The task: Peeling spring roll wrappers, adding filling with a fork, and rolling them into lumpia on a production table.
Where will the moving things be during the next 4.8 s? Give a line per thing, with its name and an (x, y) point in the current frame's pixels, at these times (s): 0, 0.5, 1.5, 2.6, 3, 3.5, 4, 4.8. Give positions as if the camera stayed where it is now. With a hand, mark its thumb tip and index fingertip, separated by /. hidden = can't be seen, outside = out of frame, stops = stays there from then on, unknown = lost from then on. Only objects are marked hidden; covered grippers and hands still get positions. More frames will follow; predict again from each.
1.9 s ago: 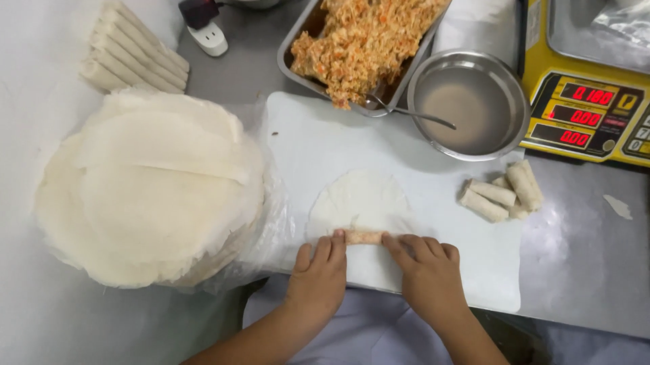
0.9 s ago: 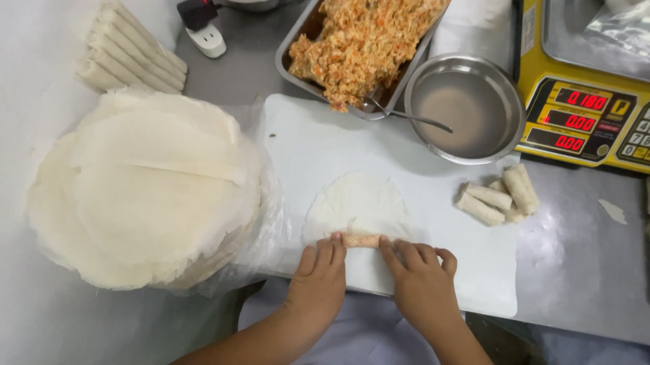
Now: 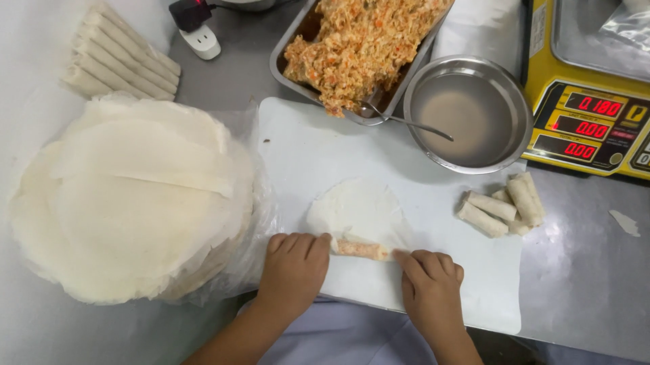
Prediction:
filled spring roll: (360, 238) (373, 238) (376, 232) (370, 248) (365, 236) (372, 235) (357, 221) (360, 234)
left hand: (319, 243)/(326, 244) (348, 260)/(353, 256) (343, 253)/(345, 252) (345, 261)/(351, 246) (344, 258)/(355, 249) (344, 254)/(363, 249) (342, 258)/(346, 244) (343, 260)/(352, 240)
right hand: (412, 272)/(395, 256) (411, 274)/(404, 253) (453, 159)/(453, 137) (353, 220)/(335, 191) (379, 223)/(374, 201) (417, 263)/(402, 260) (367, 262)/(352, 256) (370, 211)/(368, 177)

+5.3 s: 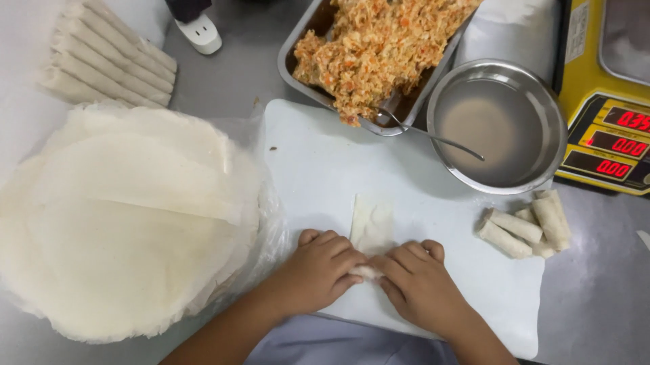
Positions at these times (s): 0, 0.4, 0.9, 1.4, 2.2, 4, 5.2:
filled spring roll: (370, 255) (372, 239) (370, 235) (371, 223) (379, 203) (424, 246) (493, 264)
thin spring roll wrapper: (142, 180) (142, 180) (142, 180) (142, 180) (142, 180) (144, 191) outside
left hand: (359, 278)/(361, 266) (357, 248)/(367, 252) (357, 251)/(364, 236) (356, 237)/(366, 221) (357, 206)/(368, 199) (178, 259)/(163, 232) outside
right hand: (382, 277)/(373, 266) (389, 250)/(371, 247) (401, 253)/(378, 241) (376, 236)/(379, 221) (387, 201)/(384, 197) (430, 262)/(428, 241) outside

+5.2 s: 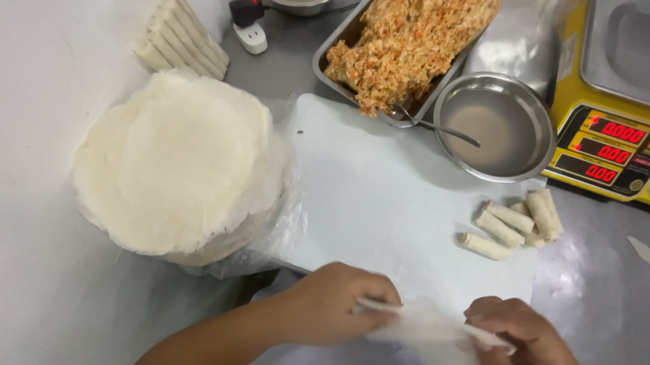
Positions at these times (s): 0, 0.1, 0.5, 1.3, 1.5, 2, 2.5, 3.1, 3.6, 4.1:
thin spring roll wrapper: (432, 326) (439, 316) (384, 229) (370, 249) (371, 250) (370, 251) (373, 251) (377, 250) (380, 241) (368, 239)
metal fork: (435, 127) (435, 127) (435, 127) (435, 127) (435, 127) (435, 127) (435, 127) (435, 127) (435, 127) (411, 123)
left hand: (395, 321)/(396, 310) (389, 297)/(392, 293) (351, 262)/(369, 258) (353, 291)/(363, 295) (344, 291)/(355, 286) (334, 291)/(358, 269) (348, 299)/(376, 259) (340, 304)/(379, 260) (344, 295)/(373, 263) (355, 283)/(368, 282)
right hand: (476, 334)/(468, 320) (485, 320)/(481, 310) (454, 277)/(439, 256) (400, 300)/(393, 283) (403, 303)/(394, 292) (484, 166)/(486, 147) (405, 233)/(405, 199) (386, 223)/(390, 185) (410, 231)/(403, 199) (445, 143)/(430, 127)

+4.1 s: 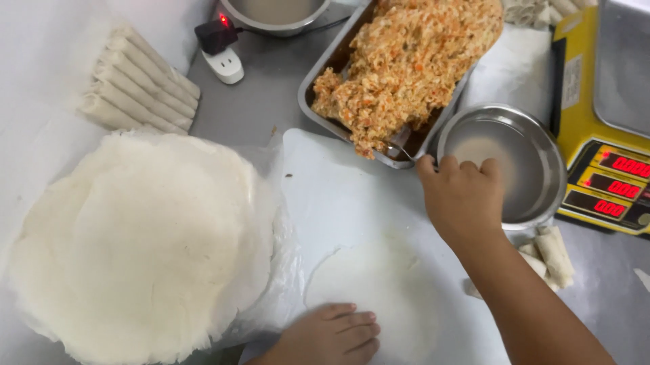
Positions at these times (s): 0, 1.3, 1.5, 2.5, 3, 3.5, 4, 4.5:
metal fork: (412, 158) (411, 121) (425, 135) (410, 171) (446, 156) (417, 154) (452, 238) (433, 343)
portion of orange filling: hidden hidden hidden hidden hidden hidden (400, 238) (375, 329)
left hand: (363, 348)/(376, 344) (366, 344)/(377, 340) (367, 344)/(377, 340) (370, 342)/(376, 341) (369, 344)/(376, 342) (371, 343)/(377, 343) (371, 345)/(376, 347) (354, 358)/(352, 364)
right hand: (452, 182)/(434, 165) (479, 141)/(454, 136) (484, 152)/(460, 147) (426, 190)/(430, 188) (485, 174)/(479, 179) (471, 178)/(446, 175) (477, 246)/(462, 243) (438, 343)/(456, 357)

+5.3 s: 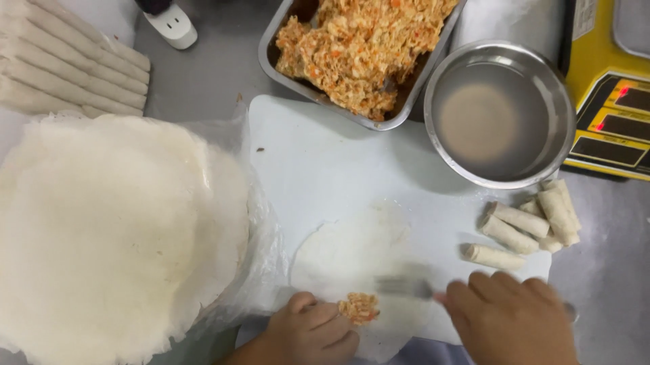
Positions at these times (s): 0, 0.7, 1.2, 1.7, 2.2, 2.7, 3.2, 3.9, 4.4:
thin spring roll wrapper: (361, 276) (361, 276) (361, 276) (361, 276) (361, 276) (361, 276) (361, 276) (364, 279) (367, 260)
metal fork: (432, 293) (407, 107) (443, 177) (423, 308) (407, 322) (409, 302) (412, 233) (428, 132) (428, 132)
portion of orange filling: (359, 307) (359, 307) (359, 307) (360, 311) (360, 308) (365, 314) (366, 315) (366, 315) (367, 284)
left hand: (347, 321)/(344, 337) (342, 316)/(348, 328) (349, 327)/(347, 336) (344, 339)/(347, 340) (349, 334)/(347, 342) (348, 333)/(347, 342) (350, 337)/(347, 344) (336, 319)/(330, 337) (343, 273)/(339, 274)
right hand: (449, 292)/(470, 307) (447, 100)/(441, 125) (451, 173)/(472, 202) (420, 306)/(447, 324) (413, 320)/(440, 332) (410, 302)/(436, 319) (418, 236)/(434, 249) (400, 324)/(388, 294) (403, 283)/(399, 263)

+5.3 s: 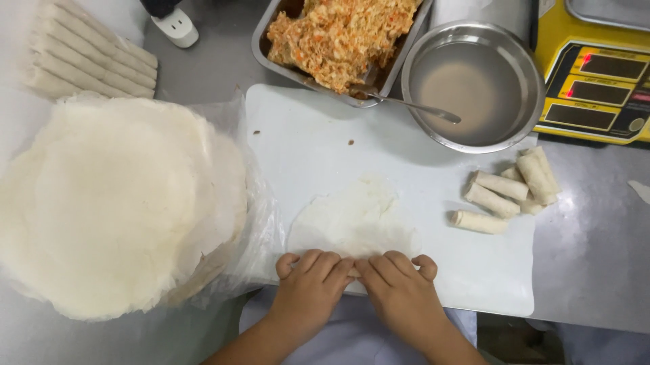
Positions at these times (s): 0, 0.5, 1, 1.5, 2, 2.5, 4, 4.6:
thin spring roll wrapper: (355, 235) (357, 232) (355, 232) (355, 234) (355, 234) (369, 230) (359, 221) (359, 225)
left hand: (352, 272)/(349, 265) (333, 245)/(329, 253) (311, 271)/(324, 242) (323, 273)/(331, 244) (313, 258)/(322, 245) (335, 249)/(350, 257) (340, 253)/(346, 260) (343, 253)/(346, 249)
right hand: (371, 273)/(361, 268) (374, 251)/(383, 232) (412, 281)/(392, 238) (399, 277)/(386, 241) (406, 275)/(386, 239) (416, 267)/(407, 258) (376, 246)/(367, 221) (377, 193)/(376, 153)

